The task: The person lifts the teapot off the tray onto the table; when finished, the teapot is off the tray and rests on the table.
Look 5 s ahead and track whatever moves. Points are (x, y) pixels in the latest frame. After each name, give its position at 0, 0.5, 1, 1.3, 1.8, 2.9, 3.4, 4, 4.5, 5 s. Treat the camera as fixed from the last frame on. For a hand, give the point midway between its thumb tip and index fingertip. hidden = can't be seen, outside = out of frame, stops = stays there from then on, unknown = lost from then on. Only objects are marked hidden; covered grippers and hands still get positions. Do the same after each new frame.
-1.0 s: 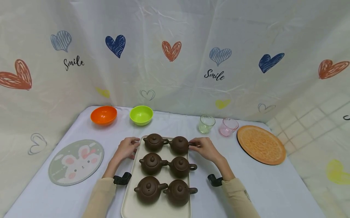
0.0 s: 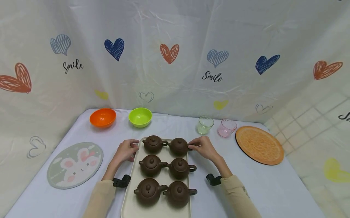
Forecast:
small brown clay teapot: (179, 147) (179, 147) (192, 144) (204, 145) (218, 147) (230, 151) stops
right hand: (193, 147) (194, 146) (207, 145) (219, 146) (233, 148) (246, 152) (245, 151) (220, 141) (189, 139) (173, 141)

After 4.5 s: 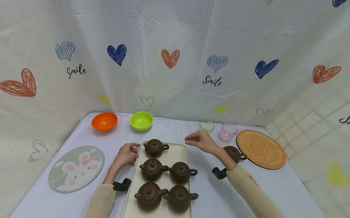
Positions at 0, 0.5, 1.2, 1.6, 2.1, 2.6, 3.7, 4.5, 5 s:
small brown clay teapot: (154, 148) (154, 148) (154, 148) (155, 148) (155, 148) (154, 148) (186, 141) (199, 148) (198, 150)
right hand: (190, 142) (174, 144) (168, 148) (168, 148) (168, 148) (168, 148) (201, 140) (213, 148) (213, 150)

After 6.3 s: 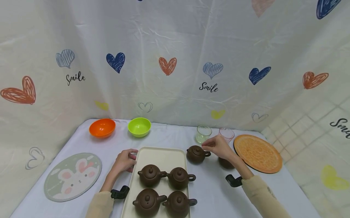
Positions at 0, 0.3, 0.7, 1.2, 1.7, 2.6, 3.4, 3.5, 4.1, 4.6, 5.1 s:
medium brown clay teapot: (178, 178) (178, 178) (178, 178) (178, 178) (178, 178) (190, 173) (228, 178) (231, 179) (236, 181) stops
right hand: (207, 148) (201, 160) (197, 172) (194, 178) (193, 178) (205, 173) (244, 178) (247, 179) (251, 180) stops

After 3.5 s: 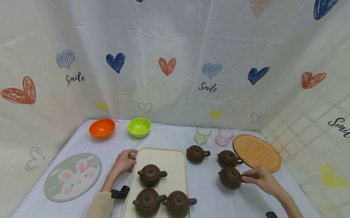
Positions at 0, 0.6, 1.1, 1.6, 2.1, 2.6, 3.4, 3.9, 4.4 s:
right hand: (246, 178) (251, 180) (251, 180) (251, 179) (234, 164) (196, 159) (164, 174) stops

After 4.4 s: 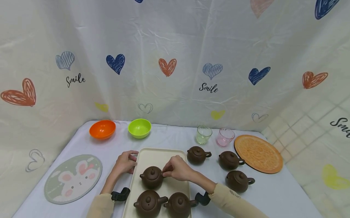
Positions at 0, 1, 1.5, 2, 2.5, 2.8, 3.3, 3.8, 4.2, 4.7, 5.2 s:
medium brown clay teapot: (152, 177) (189, 171) (199, 174) stops
right hand: (167, 175) (204, 170) (214, 173) (214, 174) (214, 174) (214, 171) (206, 175) (194, 193) (192, 201) (194, 205) (194, 206)

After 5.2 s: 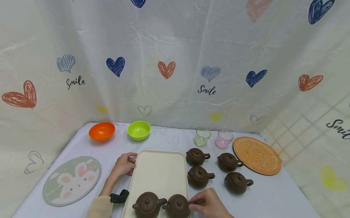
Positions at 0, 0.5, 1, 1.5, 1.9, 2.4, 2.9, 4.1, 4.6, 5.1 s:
large brown clay teapot: (178, 206) (183, 205) (210, 202) (231, 206) (242, 206) stops
large brown clay teapot: (148, 205) (148, 205) (148, 205) (148, 205) (148, 205) (148, 205) (148, 205) (148, 205) (148, 205) (162, 200)
right hand: (193, 207) (199, 203) (226, 198) (248, 204) (259, 206) (259, 207) (246, 193) (162, 203) (162, 204) (178, 198)

